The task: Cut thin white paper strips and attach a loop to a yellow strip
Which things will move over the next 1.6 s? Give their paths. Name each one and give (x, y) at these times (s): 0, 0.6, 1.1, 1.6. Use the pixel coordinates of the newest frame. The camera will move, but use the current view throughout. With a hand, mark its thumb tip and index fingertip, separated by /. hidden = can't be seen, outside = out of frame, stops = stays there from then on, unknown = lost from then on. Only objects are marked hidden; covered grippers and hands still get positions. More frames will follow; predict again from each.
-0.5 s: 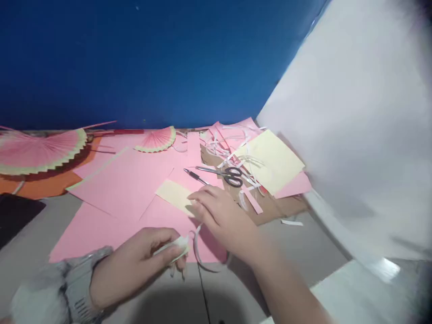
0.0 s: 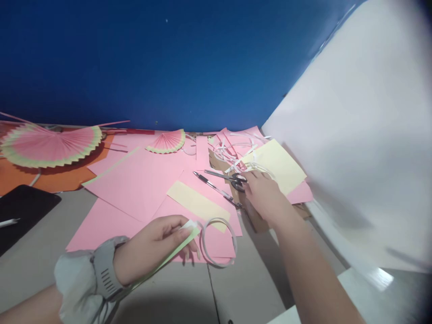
black-handled scissors: (233, 179) (260, 192) (249, 246) (226, 254)
left hand: (196, 227)/(196, 246) (194, 226)/(193, 243) (192, 223)/(186, 242) (192, 227)/(187, 246)
right hand: (247, 185)/(240, 178) (269, 200)/(271, 201) (289, 256)/(241, 279) (266, 262)/(220, 290)

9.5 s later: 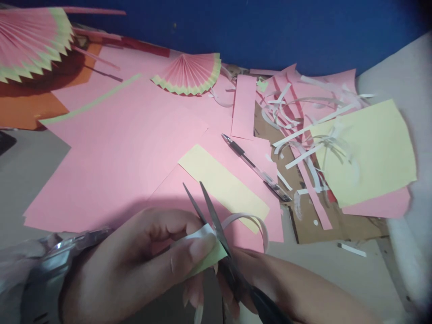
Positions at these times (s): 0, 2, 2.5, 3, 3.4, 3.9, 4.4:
black-handled scissors: hidden (238, 262) (234, 264) (275, 204) (296, 184) (286, 175) (289, 177)
yellow paper strip with white tape: (201, 254) (203, 256) (174, 279) (168, 284) (169, 289) (181, 294) (190, 290)
left hand: (215, 241)/(205, 301) (214, 242)/(208, 299) (202, 229)/(210, 264) (204, 223)/(204, 248) (194, 217)/(215, 234) (207, 240)/(207, 247) (214, 254)/(220, 241)

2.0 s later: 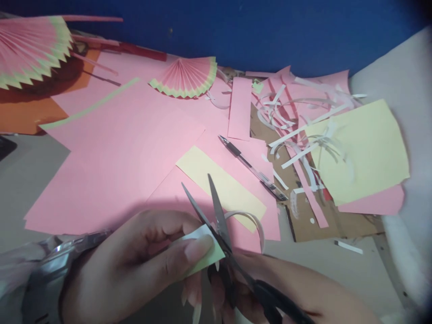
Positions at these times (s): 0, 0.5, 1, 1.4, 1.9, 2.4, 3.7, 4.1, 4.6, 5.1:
black-handled scissors: (235, 261) (231, 263) (271, 204) (293, 184) (283, 175) (286, 177) stops
thin white tape roll: (240, 238) (240, 238) (240, 238) (240, 238) (240, 238) hidden (293, 252) (267, 256) (248, 270) (240, 241)
yellow paper strip with white tape: (199, 254) (171, 275) (165, 281) (166, 287) (178, 291) (187, 286) (182, 268) stops
plain yellow paper strip: (221, 188) (221, 188) (221, 188) (221, 188) (221, 188) (221, 188) (228, 215) (240, 210) stops
left hand: (210, 241)/(204, 295) (198, 228)/(207, 262) (200, 222)/(201, 246) (190, 217)/(212, 233) (203, 239)/(204, 245) (211, 252)/(216, 240) (180, 216)/(195, 184) (194, 322)/(182, 259) (174, 309)/(165, 291) (169, 297)/(150, 292)

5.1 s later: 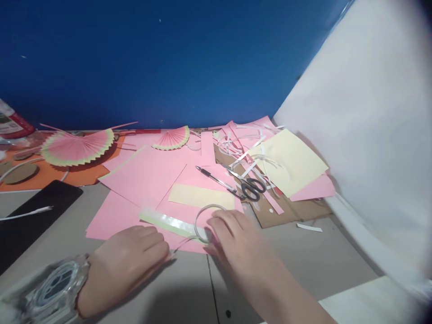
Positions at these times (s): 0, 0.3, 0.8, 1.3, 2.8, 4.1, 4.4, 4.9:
thin white tape roll: (212, 224) (214, 228) (216, 222) (232, 207) (217, 219) stops
yellow paper strip with white tape: (172, 223) (172, 223) (173, 213) (177, 218) (171, 229) (172, 231) stops
left hand: (170, 255)/(160, 262) (164, 248)/(152, 259) (143, 252)/(153, 215) (156, 313)/(170, 255) (163, 287)/(179, 241) (167, 292)/(177, 245) stops
right hand: (211, 244)/(205, 232) (173, 246)/(181, 252) (179, 243)/(178, 245) (197, 210)/(200, 219) (183, 226)/(191, 239) (193, 236)/(188, 239) (200, 235)/(189, 242) (195, 238)/(188, 242)

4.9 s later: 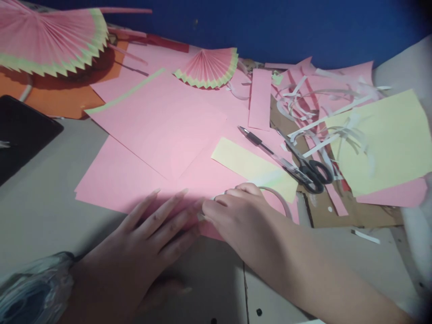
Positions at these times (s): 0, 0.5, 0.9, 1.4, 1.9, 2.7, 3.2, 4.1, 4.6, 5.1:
yellow paper strip with white tape: (200, 216) (200, 216) (200, 215) (200, 215) (200, 213) (201, 213) (200, 213) (199, 212) (209, 204) (220, 197)
left hand: (190, 282)/(200, 228) (186, 284)/(197, 225) (186, 277)/(197, 221) (189, 276)/(198, 223) (189, 277)/(198, 222) (189, 276)/(197, 222) (190, 275)/(203, 222) (191, 272)/(203, 221) (192, 273)/(202, 220) (189, 265)/(202, 217)
right hand: (226, 222)/(217, 228) (234, 225)/(214, 227) (229, 221)/(216, 226) (214, 215)/(221, 227) (212, 215)/(219, 227) (213, 217)/(223, 231) (215, 217)/(224, 228) (217, 218)/(225, 232) (186, 247)/(205, 271) (208, 228)/(209, 232)

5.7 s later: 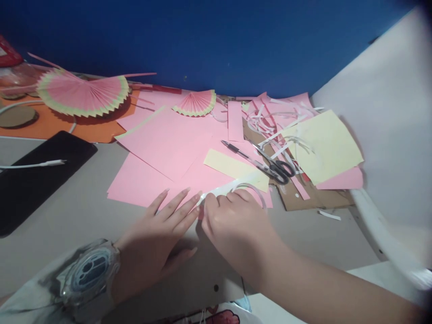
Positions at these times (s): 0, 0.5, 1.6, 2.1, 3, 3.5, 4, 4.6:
thin white tape roll: (248, 202) (248, 201) (246, 196) stops
left hand: (194, 245)/(202, 209) (195, 246)/(201, 209) (194, 246)/(202, 209) (195, 247)/(204, 207) (194, 253)/(202, 212) (193, 254)/(202, 213) (194, 254)/(201, 215) (211, 257)/(216, 203)
right hand: (212, 208)/(215, 219) (216, 201)/(205, 173) (223, 202)/(224, 196) (220, 195)/(226, 202) (221, 194)/(226, 201) (220, 192)/(223, 200) (220, 193)/(222, 201) (214, 195)/(215, 196)

